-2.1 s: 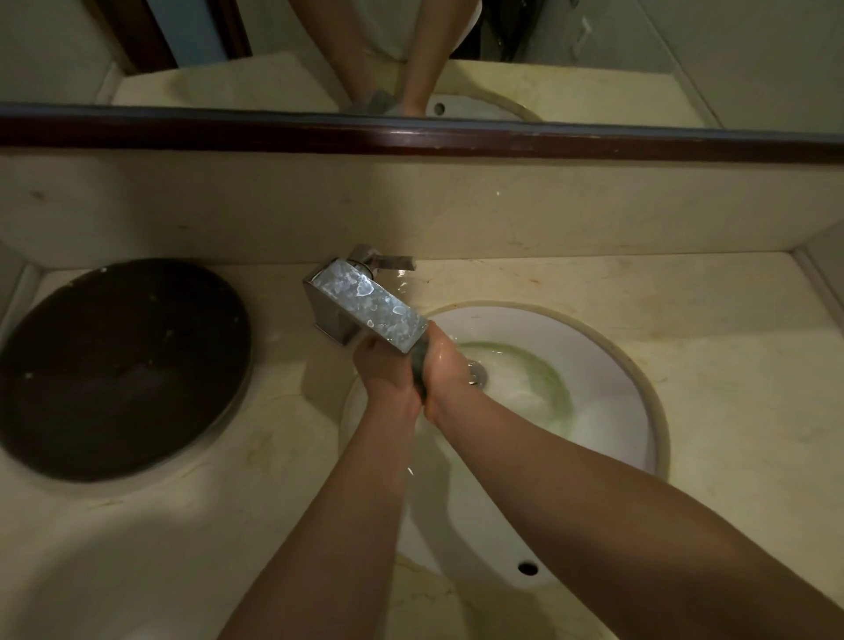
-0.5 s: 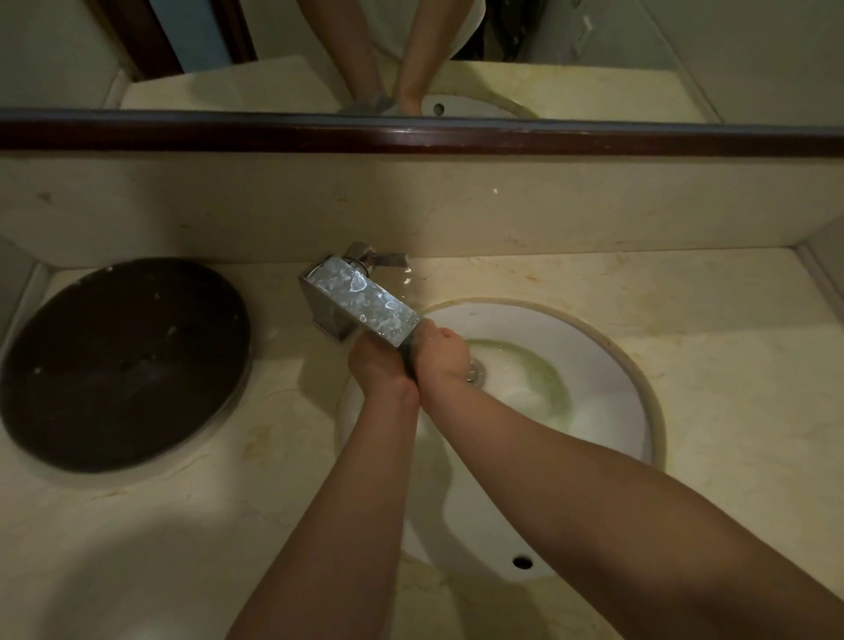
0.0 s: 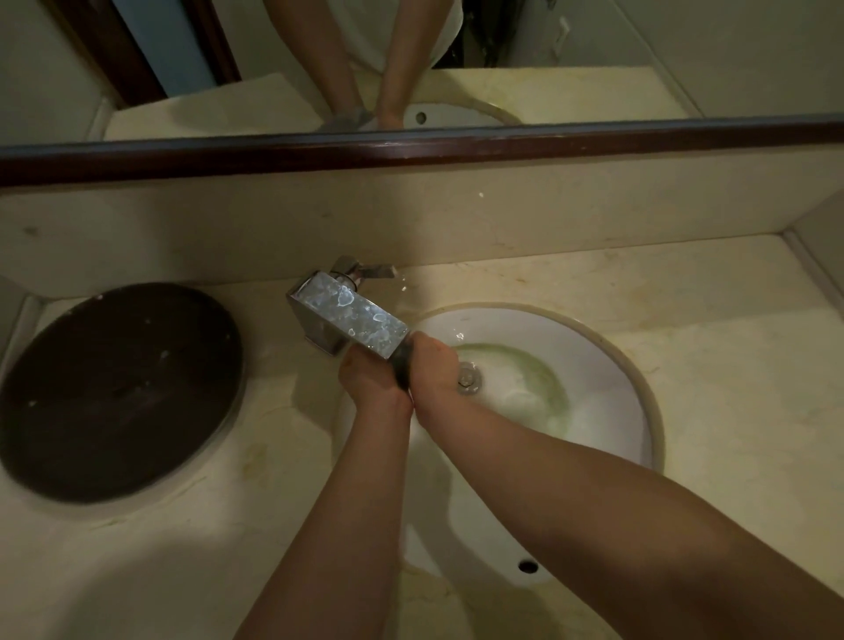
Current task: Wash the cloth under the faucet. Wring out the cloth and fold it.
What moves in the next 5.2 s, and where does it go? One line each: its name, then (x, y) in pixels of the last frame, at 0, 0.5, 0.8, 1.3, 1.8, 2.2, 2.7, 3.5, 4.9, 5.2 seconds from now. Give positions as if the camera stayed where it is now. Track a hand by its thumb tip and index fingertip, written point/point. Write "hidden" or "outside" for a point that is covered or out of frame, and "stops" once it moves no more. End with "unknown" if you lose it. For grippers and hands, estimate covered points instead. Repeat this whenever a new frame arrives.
dark green cloth: (402, 366) (406, 358) (417, 362) (434, 370) (523, 399) (621, 433) (557, 388) (674, 374) (567, 395) (557, 418)
right hand: (413, 340)/(399, 352) (417, 341)/(409, 350) (428, 316)/(421, 336) (392, 262)/(376, 282) (536, 356)/(493, 423) (612, 452)/(599, 461) (549, 433)/(538, 424) (654, 421)/(706, 408) (573, 408)/(548, 389) (577, 419)/(555, 416)

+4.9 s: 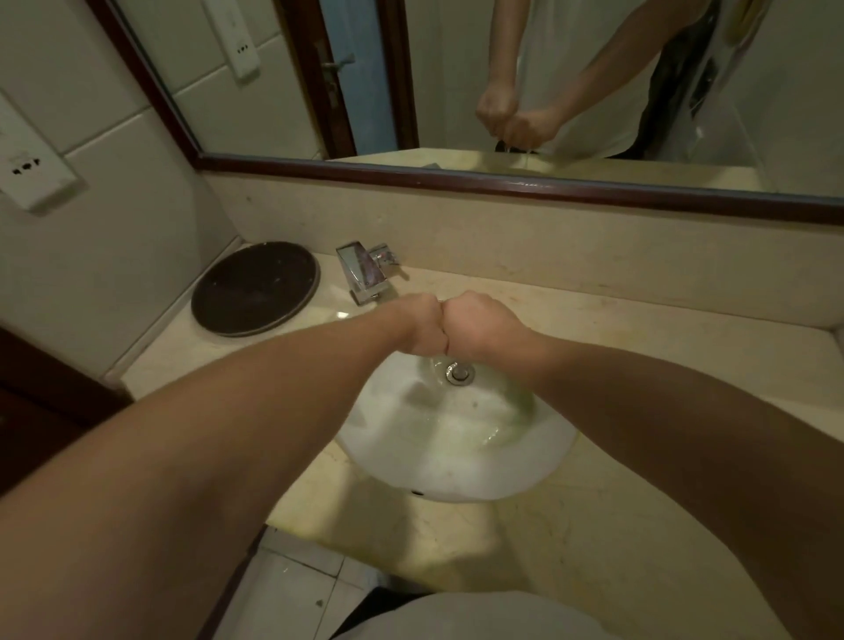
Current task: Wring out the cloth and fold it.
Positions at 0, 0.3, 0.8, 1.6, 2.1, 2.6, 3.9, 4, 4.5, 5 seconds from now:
dark green cloth: (443, 327) (442, 349) (446, 349) (387, 353) (294, 317) (251, 293) (212, 268) (203, 263) (205, 404) (251, 401)
left hand: (435, 342)/(432, 341) (433, 362)/(430, 362) (430, 358)/(428, 358) (376, 342)/(389, 344) (279, 267)/(296, 289) (232, 255)/(249, 253) (181, 222)/(143, 208) (172, 226)/(135, 210) (157, 453)/(172, 428) (223, 366)/(230, 357)
right hand: (445, 338)/(443, 330) (455, 355)/(447, 354) (462, 362)/(462, 363) (427, 336)/(421, 344) (331, 283)/(335, 297) (268, 253)/(270, 265) (267, 212)/(271, 214) (259, 212)/(259, 211) (235, 454)/(231, 452) (292, 364)/(298, 372)

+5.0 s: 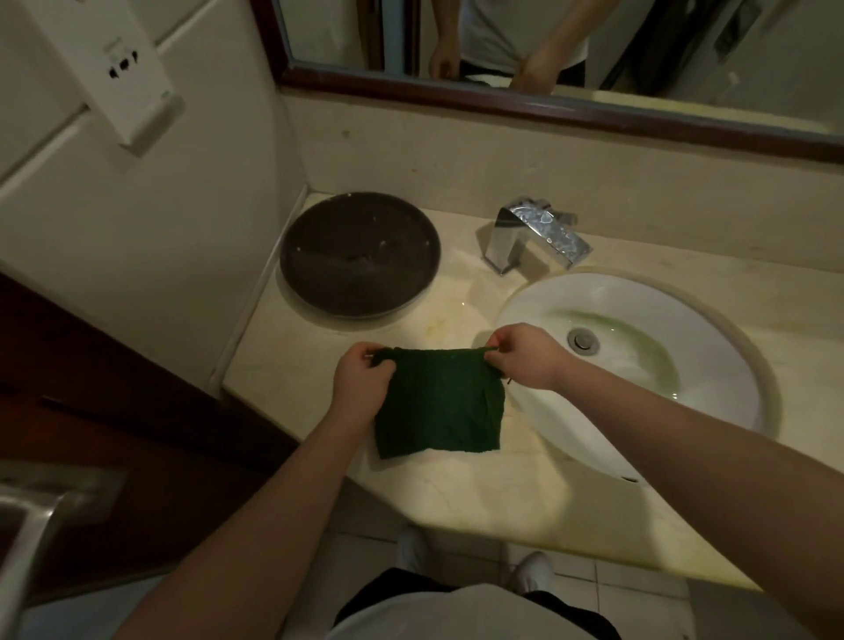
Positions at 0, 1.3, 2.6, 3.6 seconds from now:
dark green cloth: (439, 401) (405, 392) (415, 385) (391, 268)
left hand: (391, 361)/(388, 349) (386, 419)/(381, 415) (394, 407)/(394, 379) (368, 282)/(358, 259)
right hand: (487, 355)/(490, 362) (409, 336)/(422, 337) (408, 323)/(415, 366) (418, 258)/(411, 246)

